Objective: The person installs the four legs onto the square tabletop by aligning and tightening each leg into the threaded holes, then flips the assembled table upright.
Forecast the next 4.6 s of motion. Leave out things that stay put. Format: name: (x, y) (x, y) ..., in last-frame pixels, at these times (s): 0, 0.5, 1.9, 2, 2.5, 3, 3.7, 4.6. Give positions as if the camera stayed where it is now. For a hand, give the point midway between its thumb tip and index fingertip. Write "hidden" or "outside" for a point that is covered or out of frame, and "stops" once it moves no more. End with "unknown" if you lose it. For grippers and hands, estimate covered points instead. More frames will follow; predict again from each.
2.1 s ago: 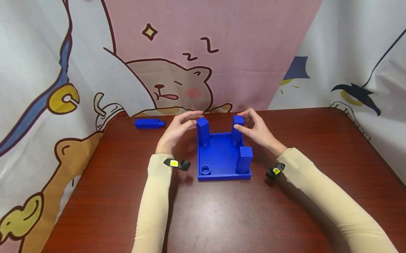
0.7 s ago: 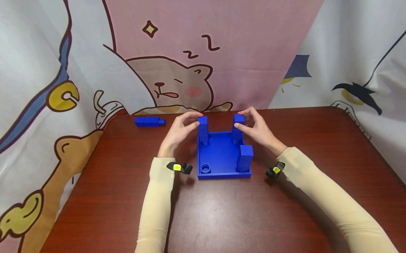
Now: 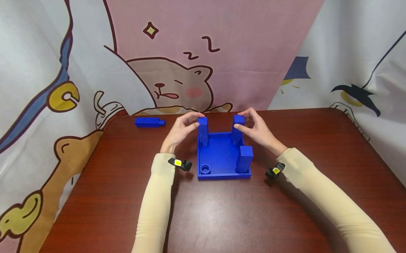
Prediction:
left hand: (206, 120) (205, 120) (157, 125) (151, 125) (138, 123) (143, 122) (143, 125) (147, 125)

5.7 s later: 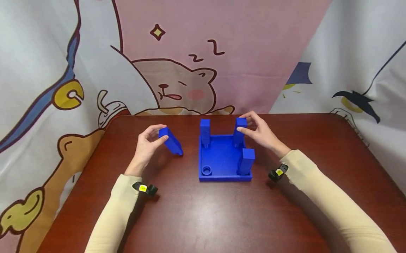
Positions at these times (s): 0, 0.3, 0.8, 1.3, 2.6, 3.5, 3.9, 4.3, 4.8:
blue table leg: (171, 141) (175, 144) (185, 146) (199, 153) (206, 159) stops
left hand: (170, 132) (176, 134) (187, 137) (203, 143) (210, 149) (213, 149) (211, 153) stops

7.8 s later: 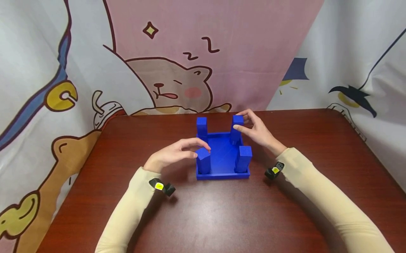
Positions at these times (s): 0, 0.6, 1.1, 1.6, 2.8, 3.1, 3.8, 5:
blue square tabletop: (222, 155) (222, 155) (222, 155) (222, 155) (222, 155) (224, 155) (221, 148) (219, 137)
blue table leg: (202, 129) (202, 129) (202, 129) (202, 129) (202, 129) (203, 128) (199, 115) hidden
blue table leg: (204, 161) (203, 161) (203, 161) (203, 161) (204, 161) (205, 157) (199, 135) (196, 116)
left hand: (209, 153) (207, 151) (206, 154) (207, 154) (209, 156) (210, 151) (202, 121) (199, 139)
right hand: (241, 121) (241, 121) (241, 121) (241, 121) (245, 128) (252, 135) (247, 147) (244, 135)

